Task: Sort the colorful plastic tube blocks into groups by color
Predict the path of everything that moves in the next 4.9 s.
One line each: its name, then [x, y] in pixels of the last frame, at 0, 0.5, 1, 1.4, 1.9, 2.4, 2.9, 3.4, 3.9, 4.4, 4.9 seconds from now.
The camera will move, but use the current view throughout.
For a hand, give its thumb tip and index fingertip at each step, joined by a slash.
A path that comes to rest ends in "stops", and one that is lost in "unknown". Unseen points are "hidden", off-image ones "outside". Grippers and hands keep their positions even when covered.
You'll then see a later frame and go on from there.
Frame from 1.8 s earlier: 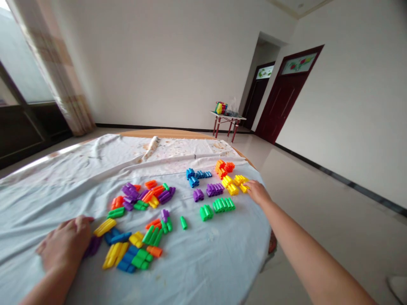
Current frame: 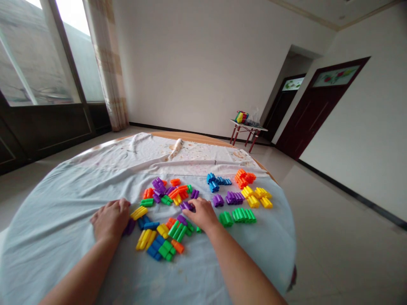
purple tube block: [187, 206] [187, 208] [186, 210] [215, 192] [220, 196] stops
purple double tube block: [195, 194] [195, 194] [195, 194] [195, 194] [195, 194] [195, 194] [194, 194] [189, 204] [190, 210] [195, 199] [235, 192]
right hand: [184, 210]/[187, 203] [188, 212]/[187, 209] [187, 217]/[182, 205] [215, 199]/[212, 186] [223, 202]/[217, 191] [192, 207]/[186, 200] [188, 208]/[189, 195] [194, 208]/[187, 198] [187, 215]/[189, 206] [195, 206]/[197, 197] [233, 193]/[235, 191]

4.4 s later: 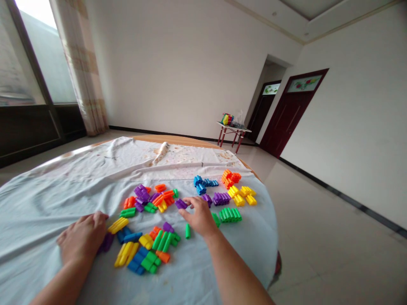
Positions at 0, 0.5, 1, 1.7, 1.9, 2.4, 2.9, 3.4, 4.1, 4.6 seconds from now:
purple double tube block: [181, 204] [222, 193] [220, 196] stops
green triple tube block: [162, 241] [162, 241] [162, 241] [163, 238] [162, 238] [169, 234] [183, 245] [199, 227] [232, 211] [231, 210]
right hand: [182, 211]/[183, 202] [220, 194]/[222, 192] [197, 207]/[197, 202] [168, 241]/[163, 224] [164, 248]/[159, 229] [168, 249]/[168, 224] [183, 260]/[184, 237] [204, 236]/[198, 219] [237, 217]/[231, 206] [235, 214]/[230, 202]

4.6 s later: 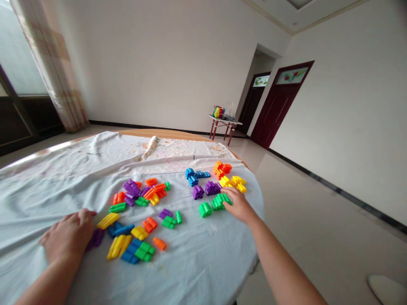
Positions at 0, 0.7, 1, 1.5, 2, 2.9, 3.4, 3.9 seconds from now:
short green double block: [169, 222] [169, 222] [169, 222] [169, 222] [169, 222] [169, 222] [172, 230] [172, 237]
right hand: [226, 201]/[220, 191] [180, 224]/[187, 232] [181, 221]/[188, 233] [183, 216]/[187, 228] [184, 215]/[183, 218] [179, 223]/[177, 220] [181, 232]/[168, 221] [168, 242]/[167, 230]

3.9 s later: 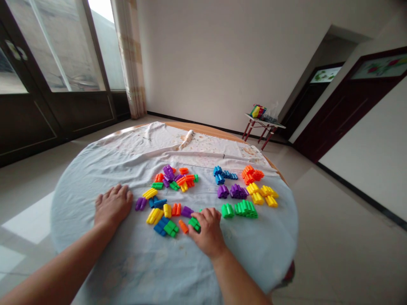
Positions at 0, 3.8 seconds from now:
green single tube: [201, 211] [262, 204]
right hand: [190, 226]/[191, 216] [266, 207]/[263, 203]

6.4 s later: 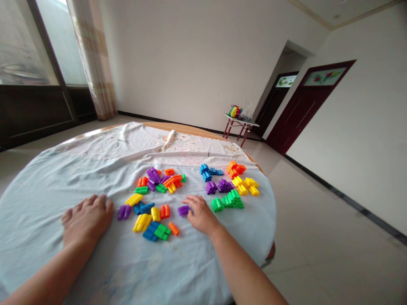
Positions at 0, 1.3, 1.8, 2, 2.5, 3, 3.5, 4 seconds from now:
short purple double block: [184, 210] [215, 181] [231, 181] stops
short green double block: [163, 232] [163, 232] [163, 232] [163, 232] [163, 232] [162, 233] [176, 221] [181, 224]
blue triple tube block: [151, 231] [151, 231] [151, 231] [151, 231] [151, 231] [151, 231] [167, 223] [168, 225]
right hand: [189, 212]/[181, 203] [214, 189]/[212, 177] [233, 185]/[227, 177] [233, 183]/[227, 175] [189, 204]/[183, 202] [156, 248]/[158, 227] [177, 228]/[170, 214] [180, 230]/[170, 214]

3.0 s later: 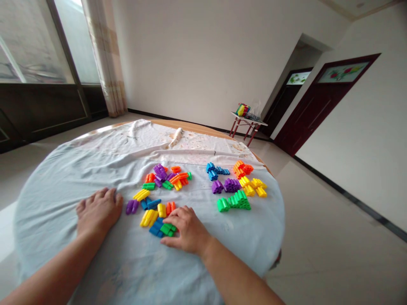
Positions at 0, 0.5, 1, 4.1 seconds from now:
short green double block: [168, 229] [182, 218] [186, 221] [250, 203]
blue triple tube block: [157, 228] [173, 219] stops
right hand: [162, 243]/[164, 223] [183, 225]/[176, 211] [185, 227]/[176, 210] [256, 209]/[249, 197]

